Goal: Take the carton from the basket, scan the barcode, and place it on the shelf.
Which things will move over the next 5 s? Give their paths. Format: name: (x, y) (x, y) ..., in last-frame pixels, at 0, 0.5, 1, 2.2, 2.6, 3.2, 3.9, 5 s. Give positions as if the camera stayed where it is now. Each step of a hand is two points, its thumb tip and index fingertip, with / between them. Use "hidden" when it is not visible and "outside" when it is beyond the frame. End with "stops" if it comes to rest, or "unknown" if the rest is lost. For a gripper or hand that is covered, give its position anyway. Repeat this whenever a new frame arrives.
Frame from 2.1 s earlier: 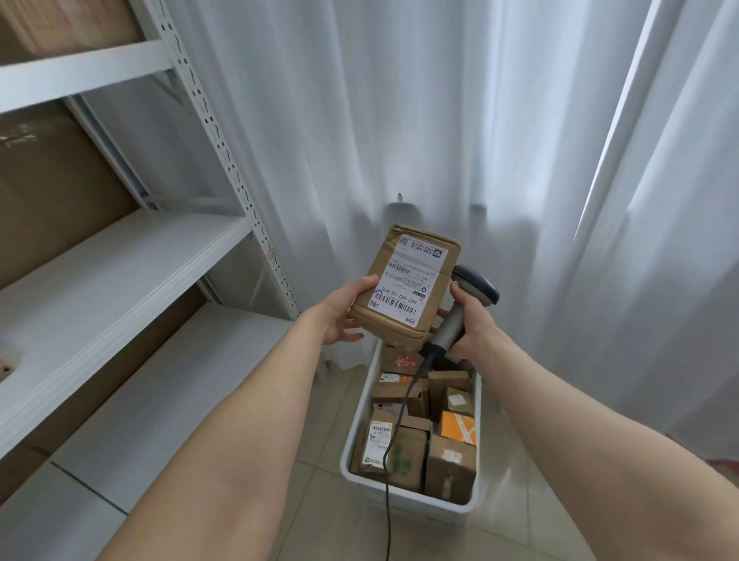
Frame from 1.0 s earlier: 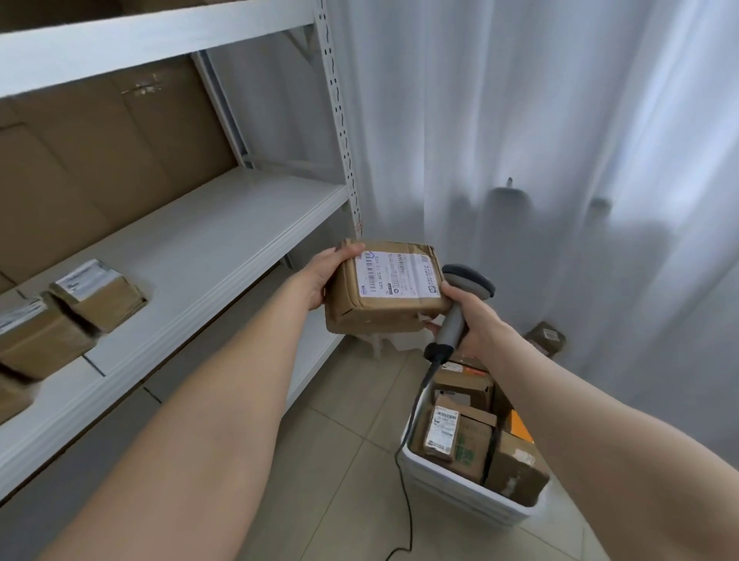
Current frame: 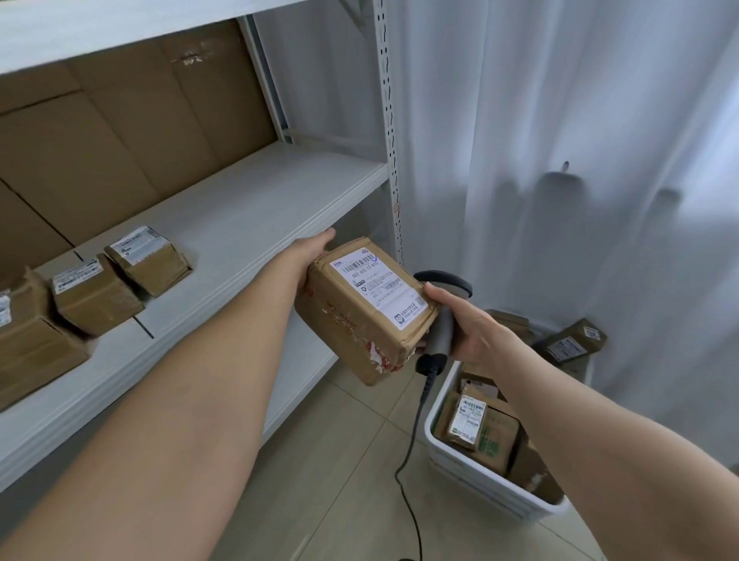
gray corded barcode scanner: (442, 318) (446, 309) (465, 281) (438, 254) (426, 242) (304, 218) (241, 204) (252, 202)
taped brown carton with label: (366, 308) (382, 285) (402, 256) (375, 257) (363, 249) (255, 201) (203, 214) (208, 224)
left hand: (339, 230)/(344, 261) (324, 213)/(342, 232) (406, 265)/(386, 262) (376, 274)/(355, 250) (365, 264)/(345, 245) (242, 196)/(232, 199) (188, 210)/(195, 212) (173, 198)/(164, 190)
right hand: (418, 292)/(412, 306) (418, 291)/(419, 300) (433, 265)/(444, 268) (415, 251)/(417, 253) (400, 238)/(404, 242) (273, 207)/(290, 210) (215, 203)/(225, 203) (228, 199)/(238, 200)

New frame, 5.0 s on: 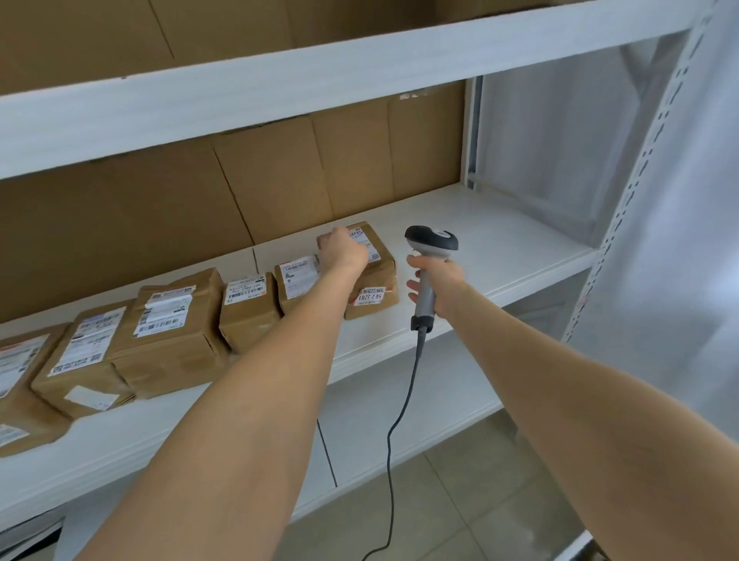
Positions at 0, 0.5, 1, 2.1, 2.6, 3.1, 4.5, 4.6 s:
gray corded barcode scanner: (428, 274) (551, 361) outside outside outside outside outside outside
left hand: (350, 246)/(345, 233) (465, 309)/(461, 294) (662, 476)/(656, 462) outside outside outside outside outside
right hand: (404, 264)/(414, 267) (525, 344)/(532, 352) outside outside outside outside outside outside

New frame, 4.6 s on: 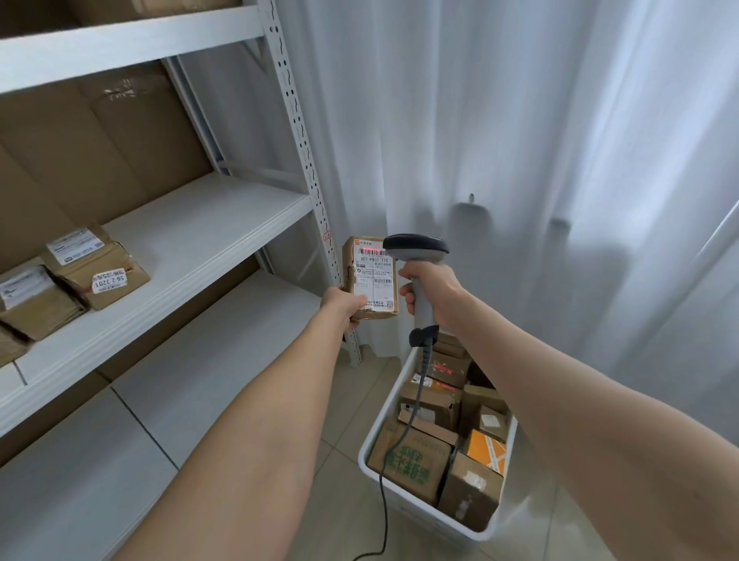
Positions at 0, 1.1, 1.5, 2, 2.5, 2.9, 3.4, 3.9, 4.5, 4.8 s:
gray corded barcode scanner: (419, 282) (405, 284) (379, 281) (307, 267) (215, 218) (140, 214) (61, 239) (67, 247) (64, 251) (68, 253)
small flat carton marked 4001: (371, 276) (345, 283) (319, 286) (257, 278) (172, 224) (80, 203) outside outside outside outside
left hand: (364, 302)/(357, 296) (339, 309)/(332, 307) (312, 312)/(304, 309) (257, 303)/(251, 300) (177, 242)/(172, 247) (87, 217)/(81, 224) outside outside outside outside
right hand: (403, 279)/(402, 280) (383, 279)/(383, 280) (356, 280)/(356, 278) (287, 268)/(288, 268) (195, 217)/(204, 217) (113, 216)/(130, 213) (29, 240)/(56, 238) (32, 246)/(63, 245) (30, 249)/(62, 246) (35, 252)/(62, 249)

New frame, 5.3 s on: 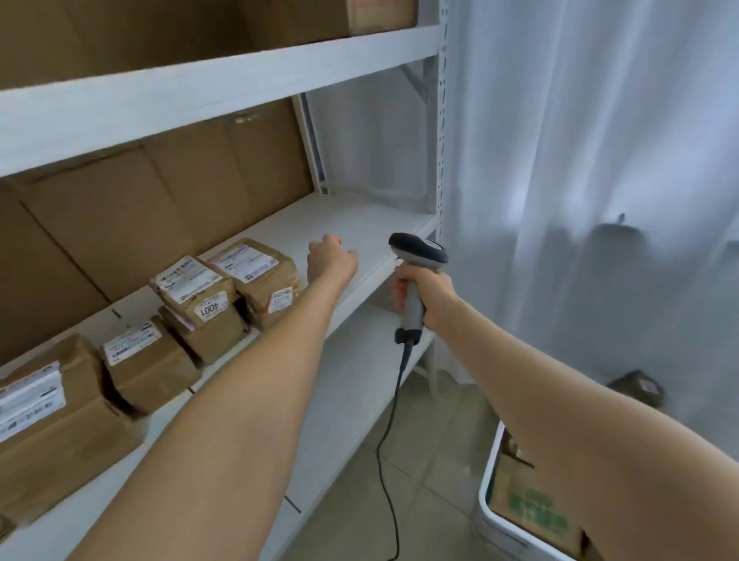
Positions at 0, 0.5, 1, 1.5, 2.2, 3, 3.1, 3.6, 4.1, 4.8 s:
gray corded barcode scanner: (415, 282) (704, 385) outside (715, 520) (691, 556) (699, 556) (710, 552) outside outside outside
long brown carton with label: (645, 545) (645, 545) (645, 545) (645, 545) (645, 545) (650, 551) (656, 545) (723, 447) outside outside
left hand: (345, 251)/(335, 240) (609, 334)/(591, 317) (675, 420)/(662, 398) (656, 492)/(624, 464) (624, 538)/(617, 502) (627, 548)/(615, 503) (633, 540)/(620, 496) (691, 455)/(685, 404) outside outside/(723, 384)
right hand: (395, 280)/(397, 277) (684, 359)/(680, 364) outside (693, 494)/(695, 507) (670, 533)/(668, 537) (678, 533)/(677, 537) (690, 527)/(689, 536) outside outside outside

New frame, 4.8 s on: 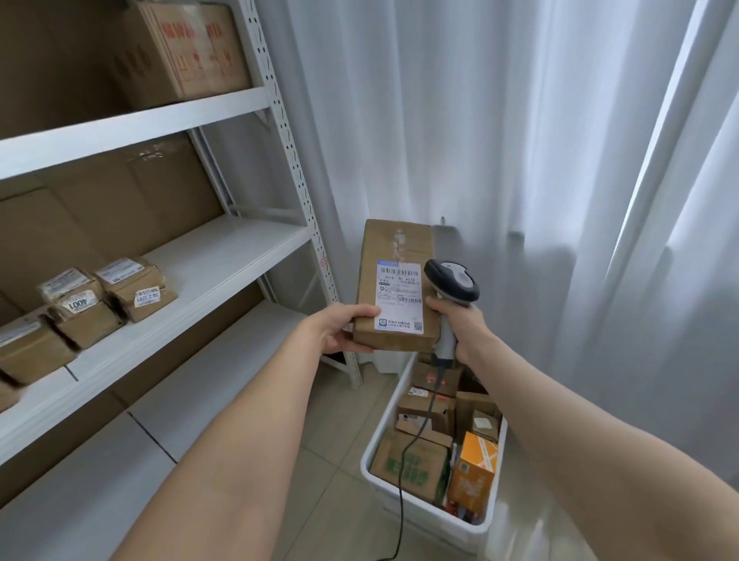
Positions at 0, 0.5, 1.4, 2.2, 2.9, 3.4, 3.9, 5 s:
gray corded barcode scanner: (448, 307) (372, 311) (303, 295) (232, 252) (224, 251) (226, 248) (278, 258) (489, 418)
long brown carton with label: (397, 285) (339, 279) (299, 275) (214, 248) (198, 272) (203, 272) (198, 267) (198, 267)
left hand: (381, 316)/(377, 317) (323, 319)/(312, 302) (269, 309)/(264, 301) (187, 254)/(188, 260) (188, 264)/(187, 269) (171, 242)/(170, 244) (234, 250)/(231, 244) (442, 400)/(437, 384)
right hand: (423, 303)/(430, 300) (355, 305)/(354, 306) (287, 291)/(286, 292) (209, 247)/(224, 248) (207, 248)/(218, 251) (209, 244)/(218, 245) (264, 251)/(269, 255) (480, 397)/(476, 406)

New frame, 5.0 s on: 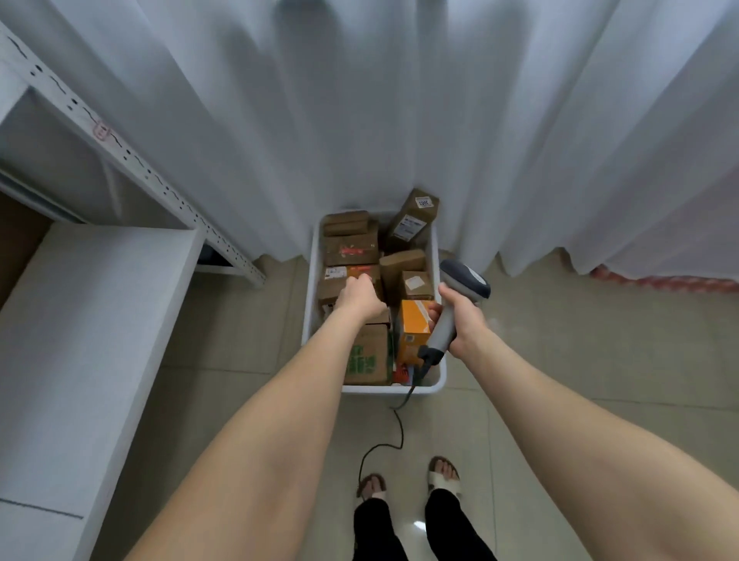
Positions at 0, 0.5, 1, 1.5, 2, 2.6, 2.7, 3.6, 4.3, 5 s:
gray corded barcode scanner: (451, 310) (453, 331) (442, 335) (448, 309) (452, 231) (530, 193) (540, 205) (373, 269) (276, 295) (278, 313)
orange carton: (417, 331) (420, 329) (417, 330) (409, 292) (383, 194) (364, 173) (351, 164) (154, 168) (123, 244) (113, 254)
left hand: (382, 305)/(367, 281) (424, 327)/(401, 301) (421, 312)/(399, 303) (385, 270)/(381, 282) (355, 196)/(338, 211) (309, 156)/(335, 199) (257, 159)/(312, 203) outside outside outside
right hand: (433, 287)/(430, 300) (441, 316)/(446, 322) (432, 320)/(435, 326) (428, 291)/(436, 301) (413, 223)/(432, 217) (485, 176)/(494, 156) (502, 174)/(500, 165) (273, 254)/(313, 224) (116, 283)/(222, 233) (185, 287)/(228, 272)

